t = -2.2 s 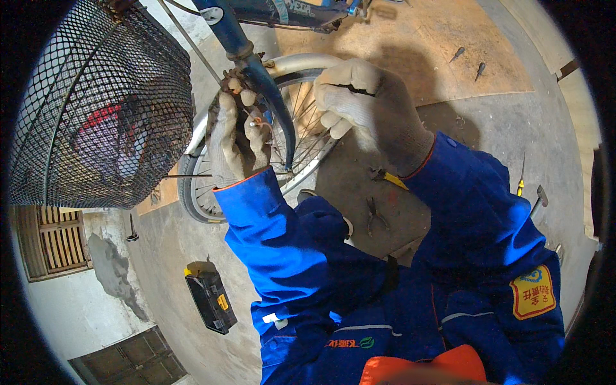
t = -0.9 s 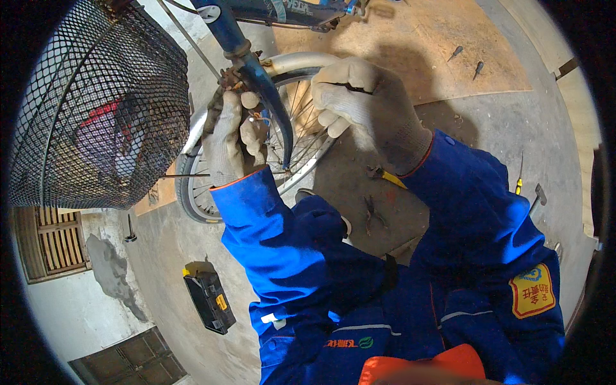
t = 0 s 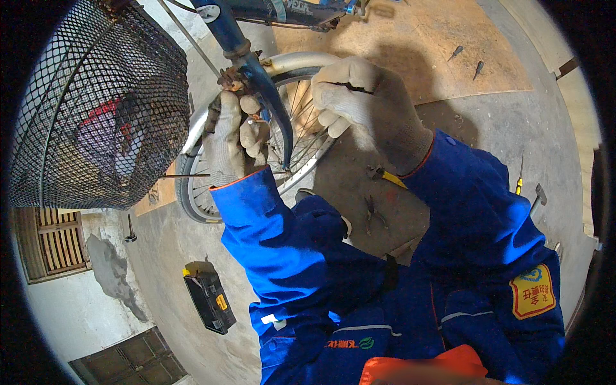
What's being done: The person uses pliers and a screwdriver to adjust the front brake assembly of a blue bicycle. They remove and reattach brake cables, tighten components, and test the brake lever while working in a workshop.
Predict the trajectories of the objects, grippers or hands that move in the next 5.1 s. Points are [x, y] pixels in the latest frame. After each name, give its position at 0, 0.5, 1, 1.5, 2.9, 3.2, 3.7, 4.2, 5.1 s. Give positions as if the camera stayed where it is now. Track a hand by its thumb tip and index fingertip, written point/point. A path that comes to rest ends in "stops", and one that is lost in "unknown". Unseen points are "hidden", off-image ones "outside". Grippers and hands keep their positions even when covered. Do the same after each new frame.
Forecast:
left hand: [220, 99]/[235, 88] [231, 95]/[237, 86] [231, 94]/[241, 89] [230, 95]/[243, 93] [226, 95]/[237, 86] [224, 93]/[240, 85] [227, 96]/[237, 85] [228, 95]/[240, 82] [220, 93]/[232, 82]

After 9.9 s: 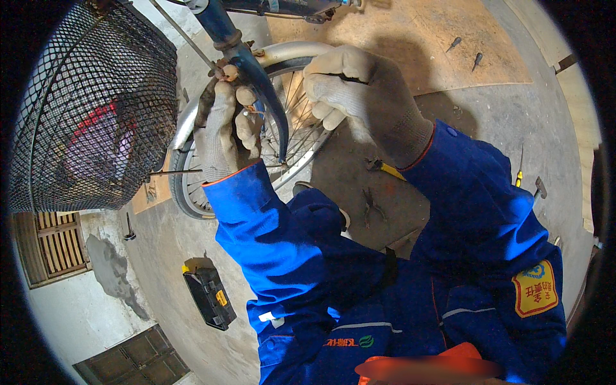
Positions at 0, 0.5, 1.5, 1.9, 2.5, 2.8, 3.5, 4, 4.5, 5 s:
grey brake cable with rusty adjuster: [218, 73] [218, 73] [220, 73] [224, 73] [228, 79] stops
left hand: [216, 85]/[226, 73] [216, 89]/[228, 73] [220, 90]/[232, 74] [224, 86]/[233, 73] [231, 91]/[237, 78] [231, 90]/[242, 79] [239, 94]/[244, 78] [239, 93]/[240, 80] stops
right hand: [314, 82]/[306, 79] [314, 83]/[309, 78] [315, 83]/[307, 80] [324, 64]/[324, 58] [263, 60]/[259, 64] [259, 59]/[257, 72] [259, 86]/[254, 83] [251, 69]/[261, 90] [248, 78]/[253, 96] [249, 79]/[253, 93]

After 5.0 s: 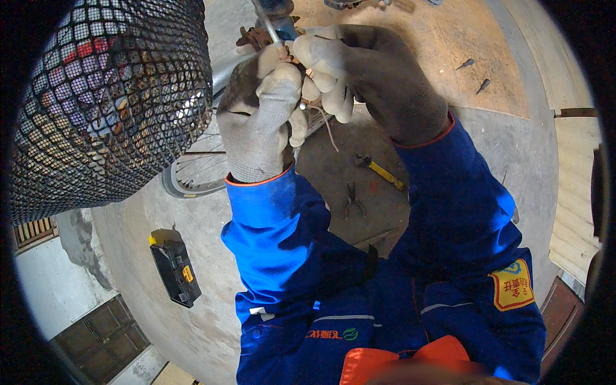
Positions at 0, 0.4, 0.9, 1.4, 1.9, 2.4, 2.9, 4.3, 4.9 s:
left hand: [288, 64]/[284, 53] [284, 64]/[279, 50] [286, 67]/[281, 53] [290, 68]/[284, 52] [282, 63]/[284, 54] [275, 61]/[282, 56] [275, 61]/[282, 52] [278, 61]/[275, 51] [285, 64]/[288, 58]
right hand: [308, 51]/[298, 67] [312, 41]/[308, 72] [298, 56]/[288, 72] [303, 44]/[292, 64] [317, 56]/[303, 58] [315, 67]/[309, 64] [320, 63]/[307, 52] [318, 62]/[300, 46] [312, 62]/[300, 48]

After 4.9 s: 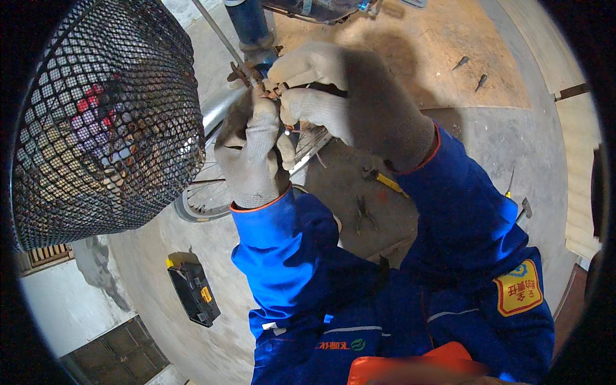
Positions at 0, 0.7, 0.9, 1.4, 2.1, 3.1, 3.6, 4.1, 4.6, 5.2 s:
grey brake cable with rusty adjuster: [255, 85] [258, 86] [258, 85] [258, 87] [260, 86] [264, 84] [263, 85] [240, 122] hidden hidden
left hand: [269, 101]/[273, 92] [264, 98]/[268, 85] [267, 100]/[266, 88] [266, 105]/[265, 89] [268, 104]/[268, 87] [275, 103]/[277, 86] [271, 102]/[275, 89] [247, 165]/[240, 138] [231, 268]/[232, 252] [306, 267]/[299, 266]
right hand: [293, 96]/[281, 84] [294, 98]/[285, 92] [293, 103]/[287, 91] [293, 101]/[295, 98] [291, 104]/[290, 94] [290, 84]/[288, 87] [305, 76]/[295, 60] [374, 18]/[368, 55] [429, 80]/[420, 96] [525, 79]/[494, 75]

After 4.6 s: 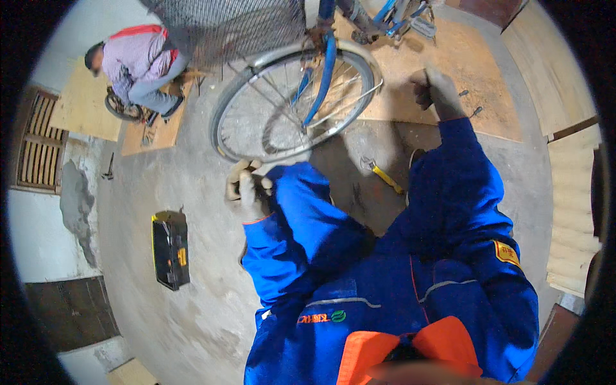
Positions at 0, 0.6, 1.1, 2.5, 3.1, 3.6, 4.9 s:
grey brake cable with rusty adjuster: hidden hidden hidden [298, 57] [304, 60] [307, 65] [316, 65]
left hand: [243, 173]/[246, 165] [289, 252]/[282, 252] [305, 229]/[299, 229] [288, 83]/[283, 77] [291, 78]/[290, 73] [296, 76]/[293, 73] [316, 87]/[310, 77]
right hand: [420, 68]/[415, 81] [497, 83]/[475, 83] [478, 79]/[458, 85] [312, 72]/[308, 75] [311, 72]/[306, 74] [319, 80]/[309, 77] [337, 88]/[326, 79]

